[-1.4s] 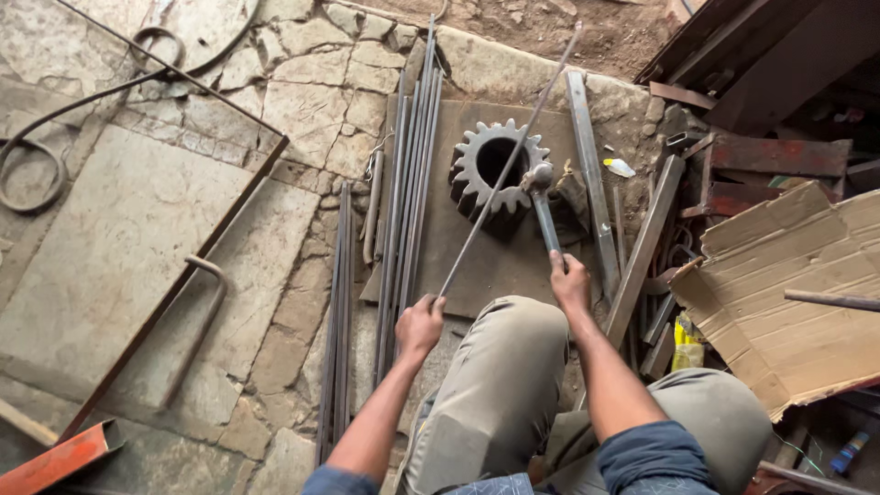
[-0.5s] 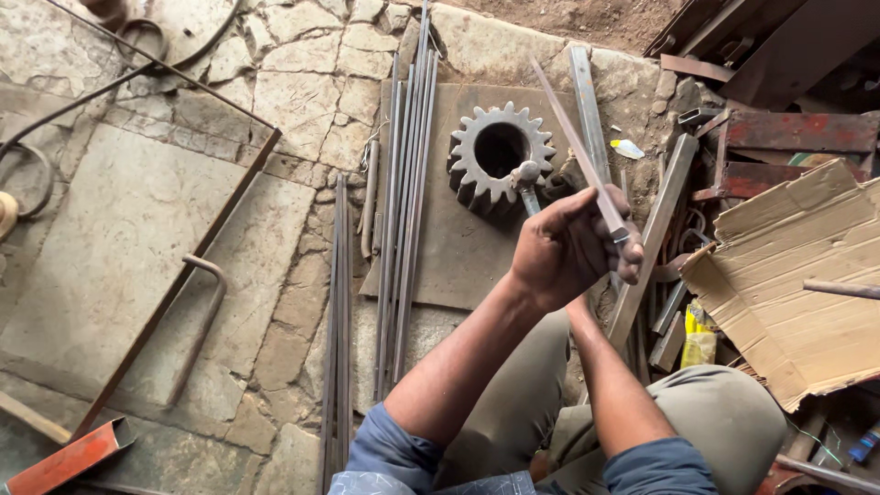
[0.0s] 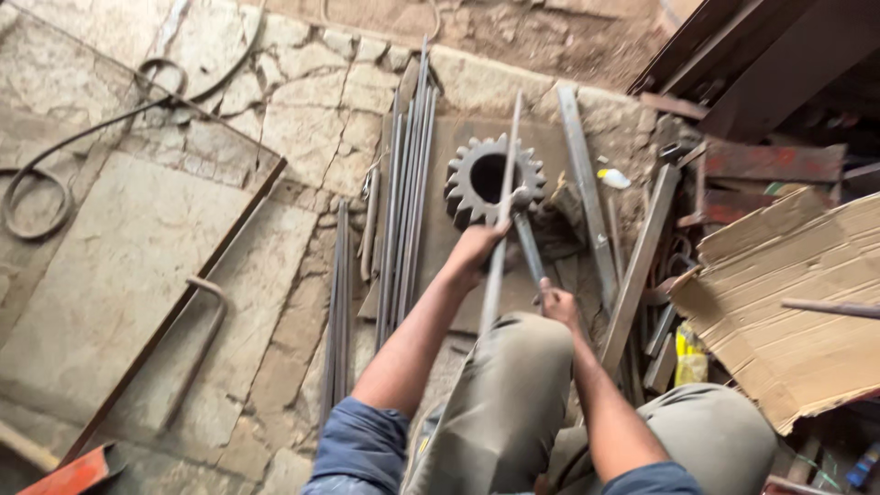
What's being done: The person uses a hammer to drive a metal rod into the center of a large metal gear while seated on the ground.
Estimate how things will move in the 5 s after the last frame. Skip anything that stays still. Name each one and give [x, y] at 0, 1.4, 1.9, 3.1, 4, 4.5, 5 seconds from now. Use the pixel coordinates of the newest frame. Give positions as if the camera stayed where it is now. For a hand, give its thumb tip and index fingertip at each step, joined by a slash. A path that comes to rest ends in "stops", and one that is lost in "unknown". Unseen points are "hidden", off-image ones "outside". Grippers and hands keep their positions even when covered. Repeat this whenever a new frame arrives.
metal-handled hammer: [529, 247] [596, 131] [545, 213] [547, 232] [545, 221] stops
thin square steel rod: [503, 213] [462, 288] [480, 203] [523, 209] [551, 207] [556, 188] [563, 173]
left hand: [511, 219]/[512, 237] [399, 399]/[394, 409] [400, 350]/[404, 353] [528, 257]/[536, 231] [565, 263]/[592, 266] [569, 225]/[597, 241] [574, 197]/[607, 232]
right hand: [544, 281]/[539, 302] [591, 186]/[572, 204] [545, 245]/[550, 261] [549, 262]/[551, 280] [554, 269]/[559, 268] [543, 276]/[550, 260] [543, 275]/[549, 271]

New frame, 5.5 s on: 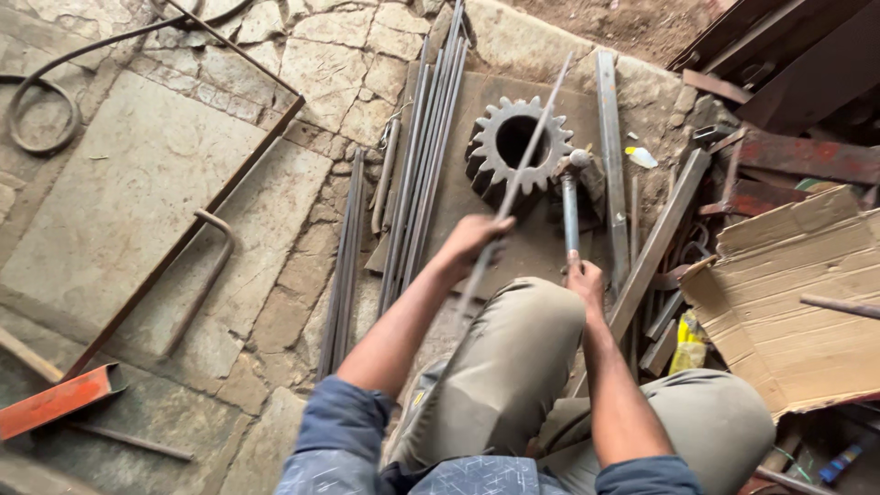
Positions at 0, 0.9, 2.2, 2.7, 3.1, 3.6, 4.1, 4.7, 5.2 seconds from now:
metal-handled hammer: [571, 214] [571, 162] outside outside [722, 250] [561, 278] [553, 276] [569, 286] [565, 282]
thin square steel rod: [514, 186] [457, 243] [604, 241] [586, 231] [579, 86] [417, 150] hidden hidden hidden
left hand: [513, 220]/[507, 235] [384, 356]/[379, 360] [587, 278]/[608, 256] [583, 258]/[603, 240] [483, 248]/[489, 254] [401, 280]/[398, 284] [378, 291]/[363, 269] [324, 350]/[310, 346] [331, 332]/[333, 346]
right hand: [572, 252]/[566, 276] [563, 196]/[559, 218] unknown

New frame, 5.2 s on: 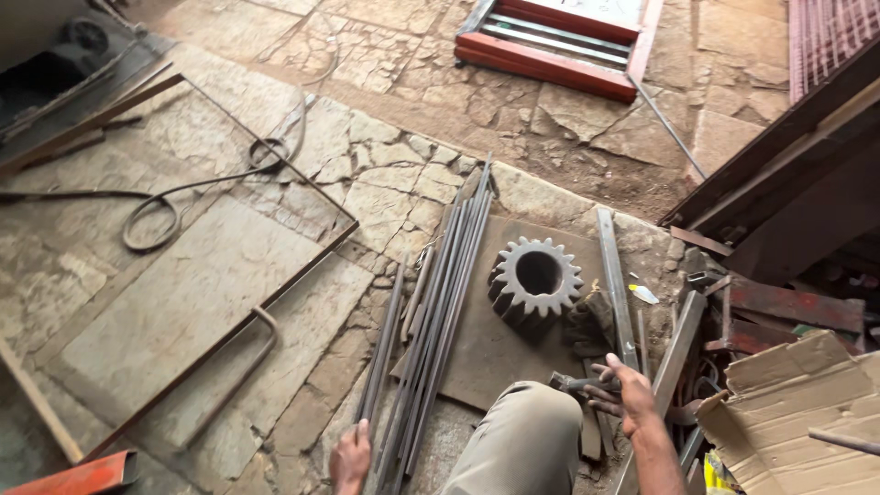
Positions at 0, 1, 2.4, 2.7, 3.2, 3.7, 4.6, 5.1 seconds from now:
metal-handled hammer: [588, 389] [590, 388] [598, 361] [567, 354] [567, 354] [567, 354] [567, 354] [563, 375]
thin square steel rod: [378, 364] [506, 267] [593, 211] [593, 211] [587, 200] [570, 207] [552, 253] [514, 267]
left hand: [364, 417]/[361, 435] [493, 330]/[492, 338] [559, 274]/[541, 264] [551, 310]/[533, 281] [547, 314]/[528, 291] [538, 312]/[521, 292] [535, 310]/[534, 312] [476, 323]/[476, 331]
right hand: [614, 356]/[608, 377] [611, 361]/[595, 369] [589, 400]/[587, 408] [538, 433]/[540, 443] [593, 276]/[602, 275] [563, 279]/[566, 264] [525, 332]/[536, 319] [529, 398]/[515, 408]

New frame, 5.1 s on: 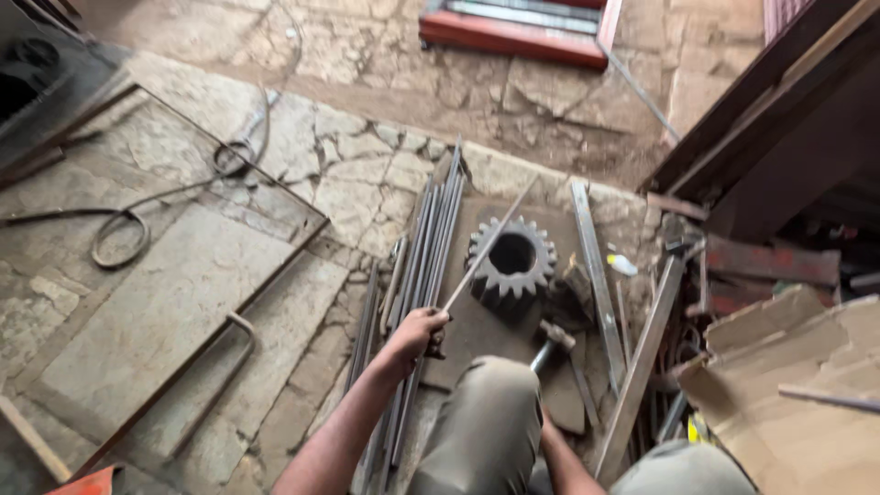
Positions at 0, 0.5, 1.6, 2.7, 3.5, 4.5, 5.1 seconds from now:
metal-handled hammer: [545, 356] hidden [556, 334] [521, 313] [537, 300] outside [788, 235]
thin square steel rod: [483, 254] [547, 238] [501, 266] [471, 270] [439, 196] [474, 277] [468, 273]
left hand: [447, 314]/[449, 322] [547, 287]/[582, 279] [503, 281]/[497, 297] [419, 367]/[416, 375] [395, 172]/[401, 186] [467, 239]/[490, 264] [455, 223]/[466, 281]
right hand: [514, 380]/[502, 391] [505, 388]/[510, 393] [556, 360]/[539, 382] [526, 347]/[541, 352] [539, 327]/[536, 349] outside/[860, 127] [749, 133]/[774, 157]

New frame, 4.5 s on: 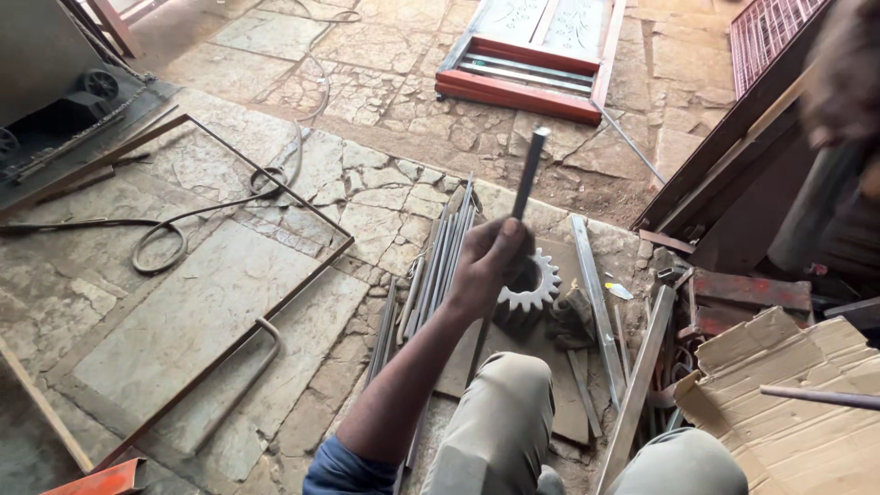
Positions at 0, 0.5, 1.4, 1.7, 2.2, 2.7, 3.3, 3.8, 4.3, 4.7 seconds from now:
metal-handled hammer: [829, 172] [738, 224] [649, 275] [579, 375] [558, 413] [559, 427] [556, 398] [569, 343] [532, 269] [552, 228]
thin square steel rod: [503, 268] [499, 264] [490, 227] [485, 224] [479, 297] [544, 230] [537, 239] [503, 293] [460, 346] [451, 367]
left hand: [512, 222]/[526, 245] [505, 208]/[507, 257] [481, 269]/[482, 288] [449, 346]/[451, 361] [479, 309]/[483, 320] [553, 260]/[579, 263] [534, 264]/[558, 278] [451, 387]/[448, 393] [398, 453]/[401, 473] [382, 478]/outside
right hand: [799, 119]/[777, 148] [708, 147]/[726, 167] [650, 254]/[641, 280] [572, 346]/[568, 362] [542, 395]/[540, 400] [544, 398]/[541, 401] [546, 400]/[546, 404] [559, 344]/[570, 327] [537, 283]/[535, 294] [545, 257]/[543, 270]

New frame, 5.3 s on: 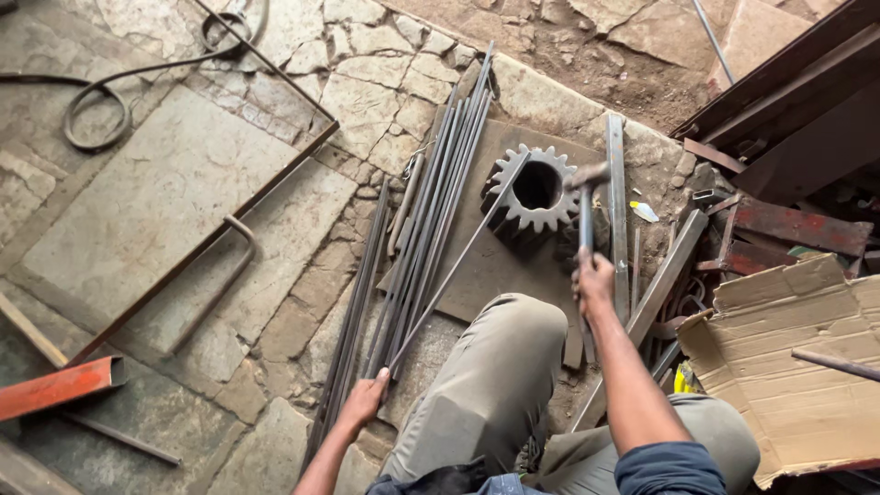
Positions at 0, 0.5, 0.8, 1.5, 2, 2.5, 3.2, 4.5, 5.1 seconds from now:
metal-handled hammer: [586, 234] [562, 237] [552, 245] [555, 246] [554, 248] [556, 248] [557, 249] [553, 254] [545, 247]
thin square steel rod: [457, 264] [440, 199] hidden hidden hidden hidden hidden hidden hidden
thin square steel rod: hidden hidden hidden hidden hidden [350, 277] [356, 266] [606, 198] [658, 185]
left hand: [386, 370]/[379, 402] [402, 332]/[395, 342] [406, 337]/[401, 308] [360, 351]/[335, 335] [355, 343]/[343, 332] [332, 333]/[324, 321] [338, 328]/[325, 323] [595, 218]/[614, 226] [666, 233]/[683, 258]
right hand: [584, 247]/[577, 260] [562, 266]/[564, 278] [559, 274]/[565, 286] [560, 276]/[565, 290] [559, 276]/[564, 287] [562, 280]/[567, 290] [561, 280]/[566, 289] [553, 280]/[562, 281] [557, 284]/[558, 289]

